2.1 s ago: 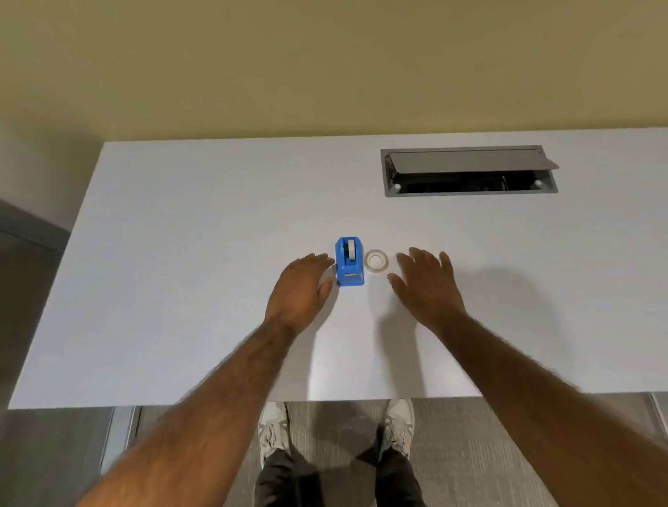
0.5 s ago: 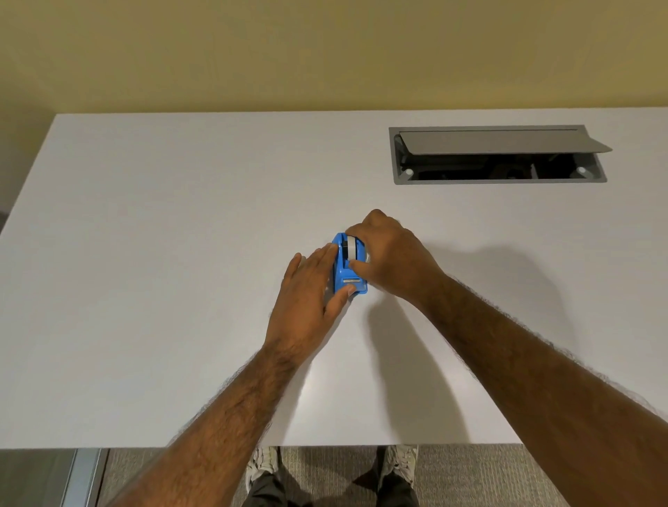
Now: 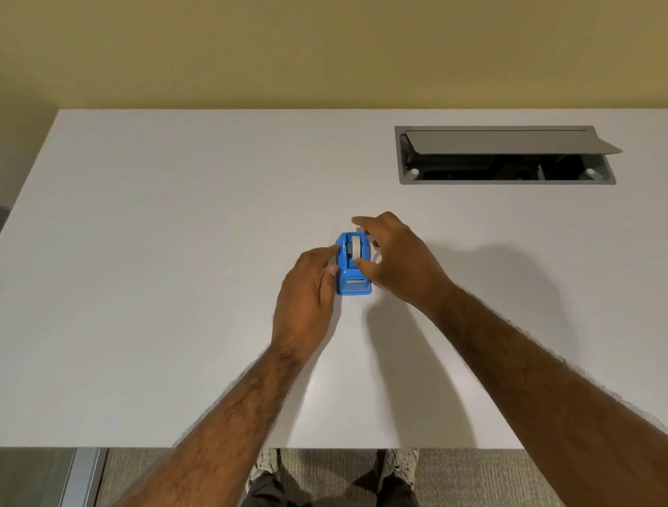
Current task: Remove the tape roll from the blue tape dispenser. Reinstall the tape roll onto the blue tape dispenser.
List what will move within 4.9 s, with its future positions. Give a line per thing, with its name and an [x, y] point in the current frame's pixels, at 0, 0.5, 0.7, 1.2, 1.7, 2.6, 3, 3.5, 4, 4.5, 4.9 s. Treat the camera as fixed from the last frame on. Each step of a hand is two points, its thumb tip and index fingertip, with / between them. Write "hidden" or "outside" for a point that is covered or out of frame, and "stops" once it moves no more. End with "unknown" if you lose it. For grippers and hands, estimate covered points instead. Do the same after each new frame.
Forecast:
thin white tape roll: [356, 248] [357, 245] [358, 243] [358, 241] [361, 238] [353, 238] [357, 233] [353, 207] stops
black plastic tape spindle: [351, 249] [351, 246] [352, 243] [355, 242] [361, 237] [361, 235] [382, 234] [375, 208] [392, 220] [411, 232] [408, 264]
left hand: [330, 264]/[336, 246] [341, 252]/[342, 229] [342, 251]/[343, 229] [340, 238]/[348, 227] [345, 237]/[351, 230] [342, 235]/[346, 238] [340, 231]/[346, 234] [312, 230]/[321, 231] [314, 259]/[310, 231] [318, 270]/[304, 235] [319, 285]/[304, 250]
right hand: [358, 261]/[356, 224] [350, 255]/[356, 234] [351, 252]/[355, 229] [358, 258]/[354, 228] [357, 242]/[357, 224] [361, 239]/[361, 227] [357, 242]/[365, 220] [349, 220]/[360, 198] [352, 218]/[361, 197] [386, 238]/[389, 231] [386, 276]/[391, 245]

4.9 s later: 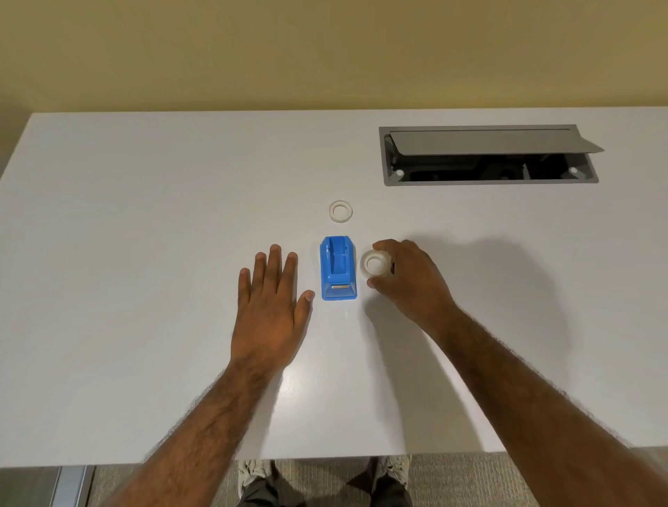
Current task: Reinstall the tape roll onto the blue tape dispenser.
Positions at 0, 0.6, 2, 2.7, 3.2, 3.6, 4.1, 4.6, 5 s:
thicker translucent tape roll: [376, 263] [387, 254] [332, 241] [335, 237] [343, 239] [347, 240] stops
black plastic tape spindle: [392, 268] [412, 259] [374, 240] [349, 238] [351, 239] [345, 242] stops
left hand: [303, 291]/[288, 255] [288, 286]/[290, 264] [337, 252]/[330, 225] [343, 254]/[334, 217] [352, 257]/[341, 218] [355, 259]/[343, 217] [351, 255]/[341, 223] [347, 259]/[342, 223] [347, 251]/[340, 219]
right hand: [370, 281]/[375, 249] [376, 267]/[396, 242] [363, 246]/[360, 228] [356, 245]/[351, 223] [355, 250]/[353, 229] [359, 237]/[355, 230] [341, 234]/[361, 216] [339, 234]/[356, 224] [341, 234]/[352, 230]

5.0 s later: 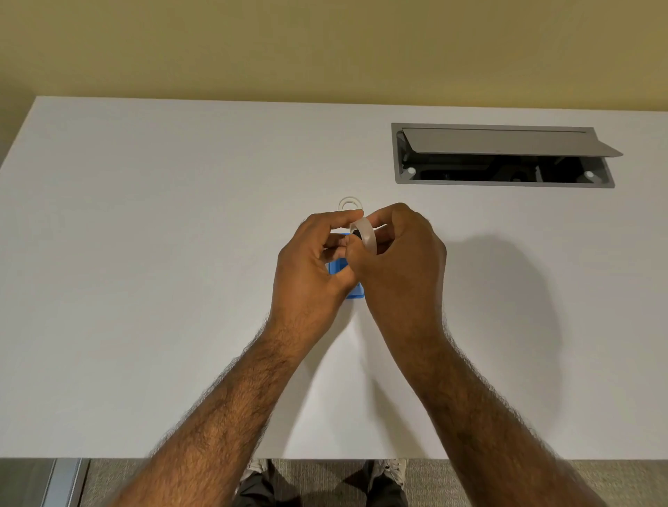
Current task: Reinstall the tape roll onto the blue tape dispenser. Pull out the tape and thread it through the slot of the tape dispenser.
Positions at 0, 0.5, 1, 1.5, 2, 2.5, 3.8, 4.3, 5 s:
thicker translucent tape roll: [363, 236] [353, 236] [352, 242] [348, 247] stops
black plastic tape spindle: [358, 235] [351, 238] [351, 243] [347, 248] stops
left hand: [359, 249]/[353, 216] [358, 257]/[346, 214] [359, 258]/[343, 220] [355, 262]/[339, 229] [355, 263]/[338, 232] [354, 261]/[341, 232] [347, 272]/[341, 233] [347, 260]/[342, 231] [351, 267]/[344, 232]
right hand: [355, 231]/[365, 227] [357, 248]/[354, 214] [358, 246]/[351, 222] [350, 248]/[349, 229] [348, 250]/[352, 231] [351, 249]/[355, 232] [362, 253]/[363, 237] [371, 276]/[355, 242] [365, 274]/[356, 240]

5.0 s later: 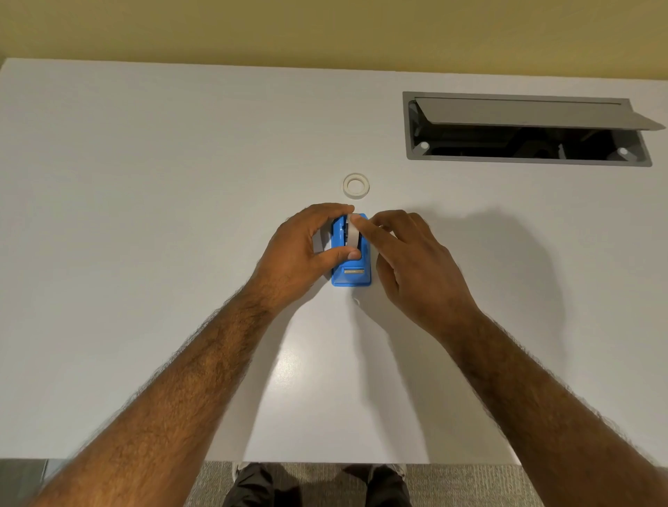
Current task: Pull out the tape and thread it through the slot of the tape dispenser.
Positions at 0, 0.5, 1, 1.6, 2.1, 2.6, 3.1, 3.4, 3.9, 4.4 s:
left hand: [357, 251]/[349, 212] [361, 239]/[350, 211] [359, 244]/[349, 212] [355, 238]/[351, 212] [357, 235]/[353, 213] [360, 236]/[353, 214] [360, 244]/[350, 215] [361, 242]/[353, 217] [362, 241]/[356, 216] [362, 237]/[356, 214]
right hand: [373, 260]/[363, 220] [373, 263]/[363, 231] [360, 230]/[360, 228] [353, 231]/[362, 234] [352, 236]/[362, 226] [352, 249]/[364, 229] [358, 209]/[361, 215] [356, 224]/[361, 219] [357, 221]/[358, 218] [356, 217]/[361, 218]

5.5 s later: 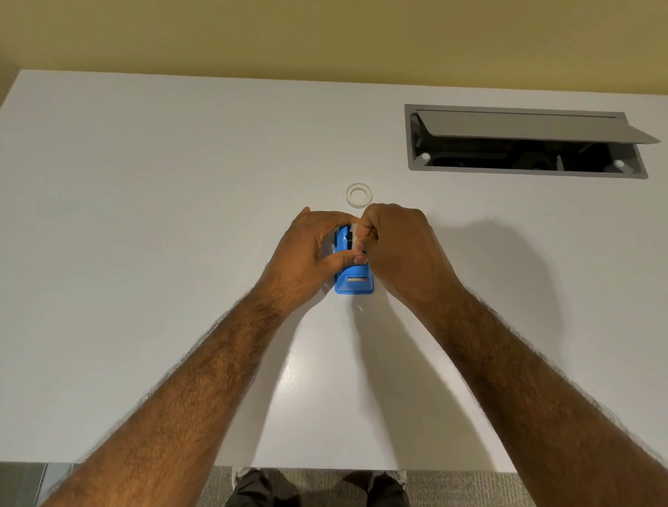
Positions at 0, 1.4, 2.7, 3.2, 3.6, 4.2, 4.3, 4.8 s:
left hand: [368, 247]/[360, 221] [368, 250]/[359, 222] [367, 253]/[355, 221] [360, 248]/[356, 227] [362, 247]/[354, 238] [367, 248]/[358, 226] stops
right hand: [356, 235]/[364, 231] [362, 227]/[368, 229] [363, 234]/[373, 230] [358, 262]/[365, 237] [350, 253]/[352, 229] [360, 243]/[368, 233] [373, 235]/[374, 214] [363, 266]/[364, 241]

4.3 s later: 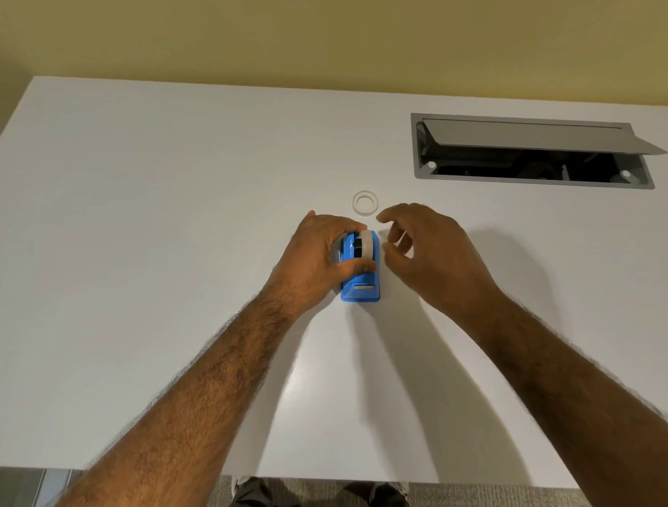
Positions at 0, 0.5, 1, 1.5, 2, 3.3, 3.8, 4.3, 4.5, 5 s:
left hand: [376, 257]/[362, 230] [377, 255]/[364, 230] [369, 252]/[364, 233] [369, 256]/[366, 235] [367, 259]/[369, 237] [361, 256]/[364, 255] [365, 256]/[365, 257] [374, 256]/[371, 238] [372, 256]/[370, 239] [374, 258]/[363, 244]
right hand: [380, 243]/[381, 222] [369, 273]/[370, 249] [361, 242]/[367, 238] [359, 248]/[372, 241] [355, 262]/[367, 247] [358, 264]/[364, 246] [362, 254]/[365, 251] [367, 244]/[367, 244] [363, 246]/[365, 250] [363, 242]/[359, 235]

